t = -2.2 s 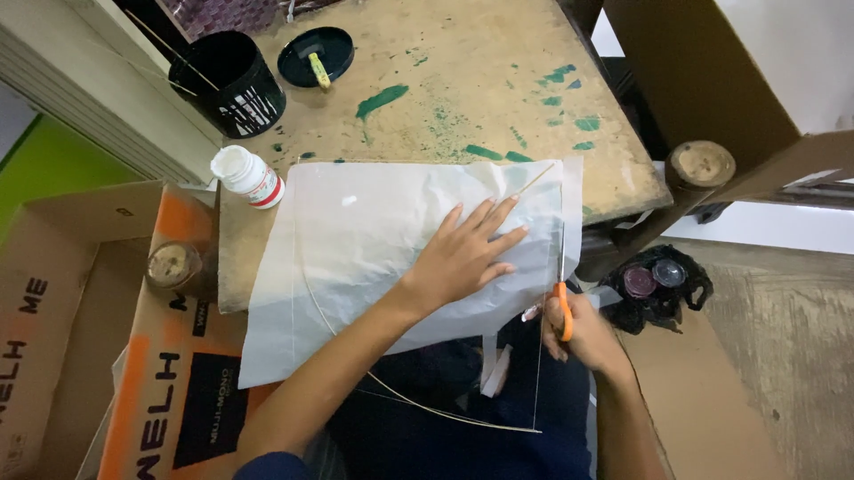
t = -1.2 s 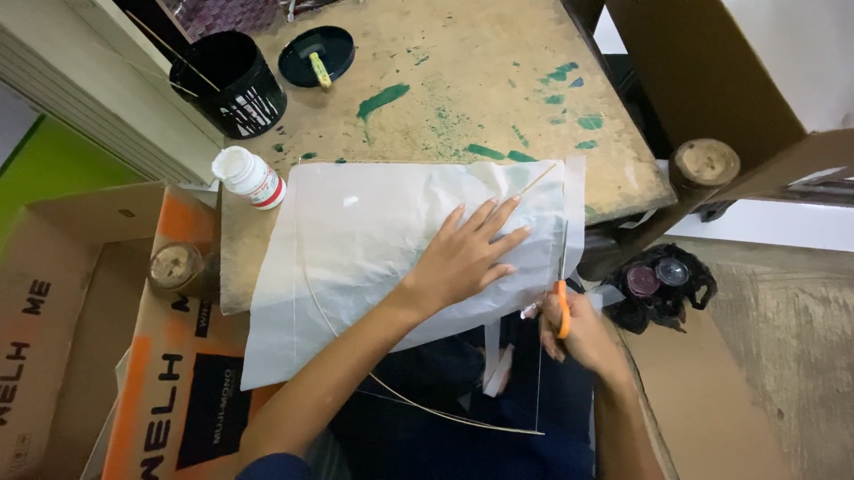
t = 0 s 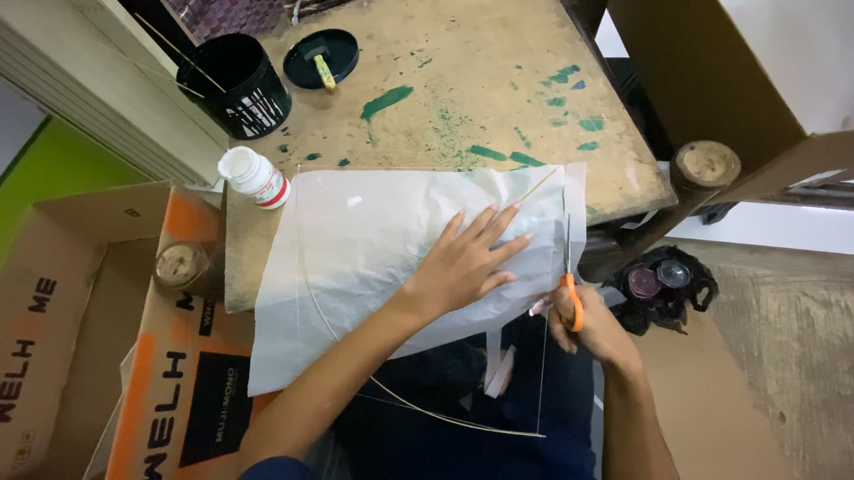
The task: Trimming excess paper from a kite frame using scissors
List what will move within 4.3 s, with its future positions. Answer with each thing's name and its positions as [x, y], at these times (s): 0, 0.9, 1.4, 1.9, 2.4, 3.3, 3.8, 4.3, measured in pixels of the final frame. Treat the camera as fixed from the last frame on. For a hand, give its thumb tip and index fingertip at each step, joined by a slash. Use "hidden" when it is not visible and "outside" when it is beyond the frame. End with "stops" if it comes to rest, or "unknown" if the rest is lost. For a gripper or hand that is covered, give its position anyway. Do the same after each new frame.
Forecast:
orange-handled scissors: [568, 276] [566, 277] [566, 271] [567, 264] [567, 259] [569, 266] [567, 266] [592, 269]
left hand: [510, 275]/[530, 234] [504, 273]/[529, 231] [505, 272]/[524, 227] [503, 270]/[524, 226] [504, 272]/[520, 225] [501, 271]/[515, 223] [499, 270]/[523, 230] [500, 268]/[524, 227]
right hand: [552, 283]/[558, 335] [555, 291]/[552, 326] [556, 286]/[564, 324] [554, 274]/[553, 310] [554, 260]/[563, 321] [562, 269]/[579, 332] [562, 269]/[576, 329] [599, 277]/[558, 297]

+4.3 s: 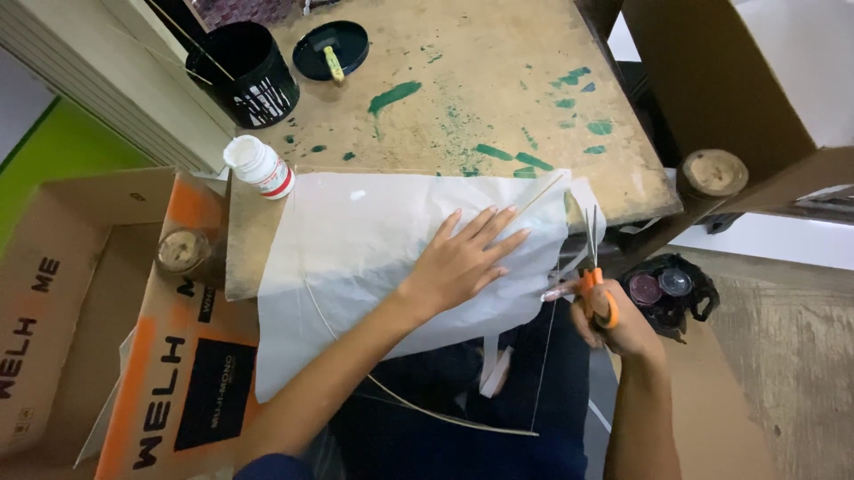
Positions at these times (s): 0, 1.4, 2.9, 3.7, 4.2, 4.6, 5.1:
orange-handled scissors: [594, 272] [591, 131] outside [535, 17] [571, 45] [587, 77] [616, 92]
white paper kite with bamboo frame: [423, 265] [413, 264] [483, 158] [469, 127] [471, 115] [469, 106] [471, 106]
left hand: [503, 267]/[528, 228] [508, 238]/[526, 189] [463, 81]/[464, 51] [471, 92]/[465, 68] [466, 109]/[453, 86] [444, 167]/[432, 130] [439, 170]/[441, 135]
right hand: [600, 280]/[560, 299] [544, 171]/[564, 132] [581, 27]/[593, 19] [508, 53]/[517, 24] [533, 76]/[542, 53] [553, 114]/[573, 85] [596, 122]/[621, 87]

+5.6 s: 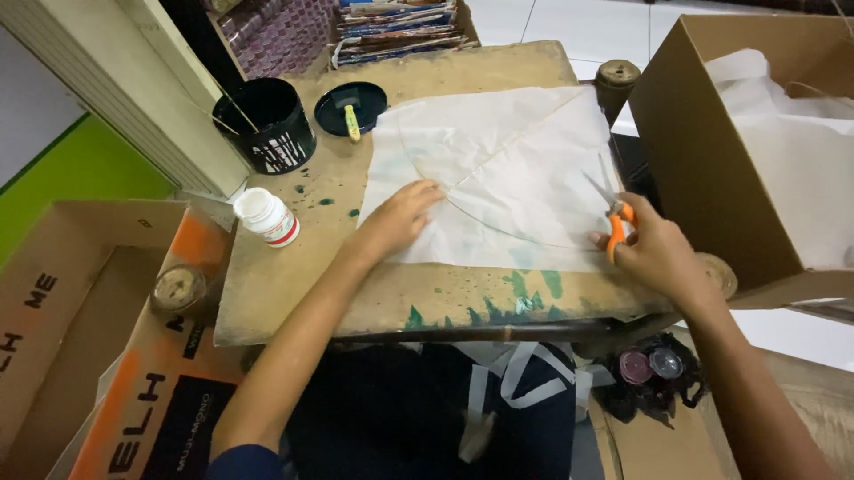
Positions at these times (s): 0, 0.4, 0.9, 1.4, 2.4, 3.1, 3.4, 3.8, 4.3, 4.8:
orange-handled scissors: [615, 209] [567, 251] [568, 252] [551, 248] [525, 256] [534, 241] [543, 233] [555, 220] [592, 206] [604, 202]
white paper kite with bamboo frame: [496, 173] [502, 163] [501, 173] [523, 163] [503, 167] [497, 165] [497, 162] [507, 158] [513, 154] [505, 156]
left hand: [423, 220]/[442, 196] [420, 176]/[439, 158] [444, 206]/[439, 183] [458, 179]/[459, 155] [451, 234]/[455, 226] [450, 239]/[458, 209] [465, 240]/[466, 209] [462, 235]/[462, 201] [475, 273]/[470, 239] [460, 281]/[465, 260]
right hand: [597, 239]/[620, 202] [536, 282]/[539, 235] [534, 278]/[538, 226] [517, 276]/[520, 224] [498, 288]/[494, 242] [504, 271]/[497, 227] [509, 262]/[507, 220] [516, 246]/[526, 203] [549, 221]/[560, 190] [564, 220]/[576, 187]

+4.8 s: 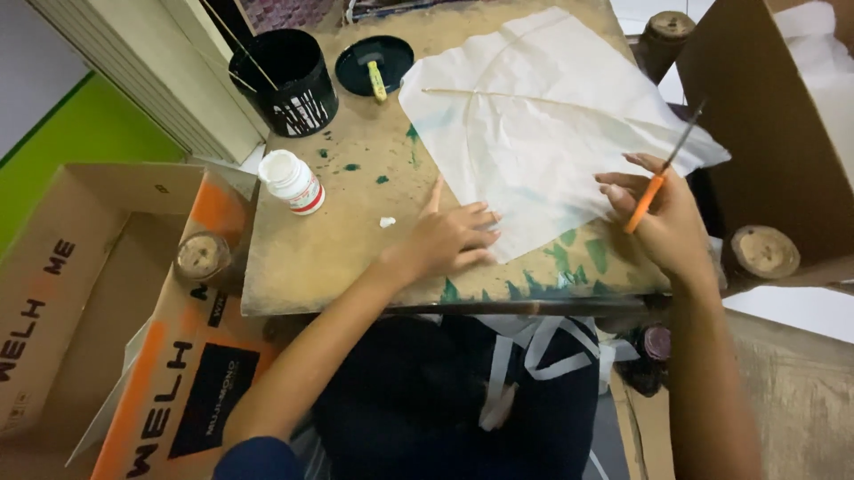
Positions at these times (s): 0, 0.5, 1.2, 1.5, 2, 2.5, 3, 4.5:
orange-handled scissors: [660, 176] [708, 175] [620, 211] [624, 201] [633, 198] [600, 198] [604, 200] [627, 182]
white paper kite with bamboo frame: [547, 123] [546, 130] [542, 132] [544, 128] [542, 127] [545, 124] [544, 124] [529, 146]
left hand: [491, 260]/[496, 238] [440, 254]/[437, 250] [493, 274]/[496, 263] [491, 259]/[500, 252] [476, 269]/[484, 251] [497, 252]/[493, 240] [498, 234]/[487, 236] [538, 178]/[536, 146]
right hand: [613, 196]/[627, 158] [655, 199]/[681, 157] [581, 238]/[591, 192] [582, 233]/[590, 184] [585, 224]/[594, 175] [563, 232]/[570, 181] [564, 227]/[573, 179] [586, 207]/[592, 169]

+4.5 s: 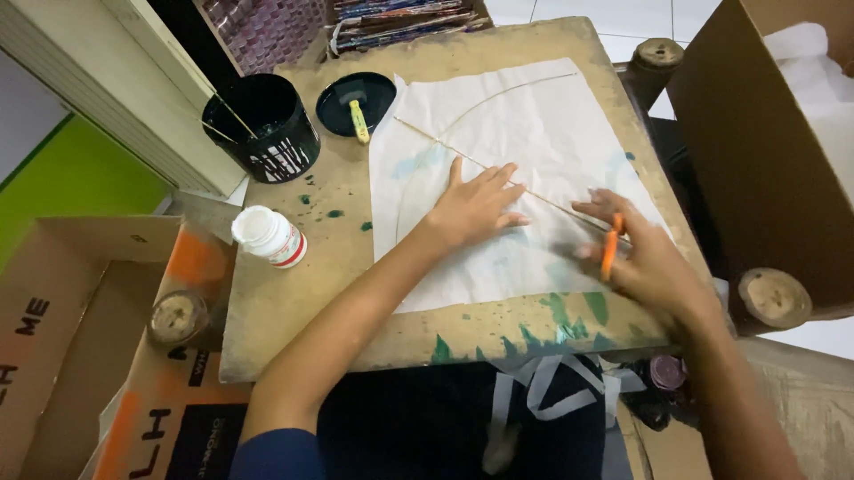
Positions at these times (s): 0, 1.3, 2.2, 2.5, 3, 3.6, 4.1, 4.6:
orange-handled scissors: [615, 229] [569, 209] [620, 240] [657, 255] [656, 262] [690, 202] [628, 152] [627, 150]
left hand: [524, 220]/[521, 186] [523, 233]/[517, 197] [529, 236]/[515, 191] [535, 224]/[515, 190] [524, 220]/[514, 174] [532, 240]/[507, 170] [537, 241]/[502, 171] [535, 241]/[495, 178]
right hand: [574, 257]/[578, 213] [549, 240]/[545, 178] [594, 271]/[596, 192] [621, 285]/[638, 194] [620, 287]/[650, 199] [642, 233]/[666, 157] [607, 168]/[600, 121] [604, 167]/[600, 119]

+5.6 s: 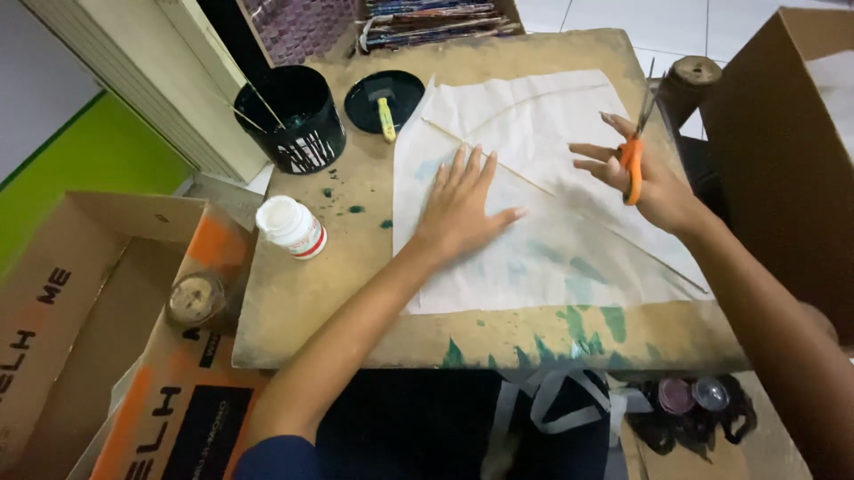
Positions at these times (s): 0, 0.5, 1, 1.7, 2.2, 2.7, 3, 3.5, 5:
orange-handled scissors: [635, 141] [603, 126] [595, 127] [555, 241] [493, 338] [496, 308] [480, 222] [471, 239] [490, 383]
white paper kite with bamboo frame: [539, 191] [533, 184] [527, 184] [527, 202] [530, 230] [530, 230] [530, 230] [520, 229] [540, 319]
left hand: [519, 212]/[491, 156] [515, 215]/[473, 165] [510, 208]/[469, 158] [408, 261]/[415, 226] [403, 277]/[403, 282] [415, 291]/[400, 279] [412, 271]/[403, 260] [384, 253]/[392, 244] [423, 368]/[419, 326]
right hand: [613, 163]/[611, 114] [578, 143]/[577, 99] [568, 144]/[571, 95] [538, 273]/[507, 222] [483, 381]/[444, 330] [473, 341]/[449, 302] [454, 235]/[439, 219] [440, 266]/[431, 233] [469, 422]/[446, 372]

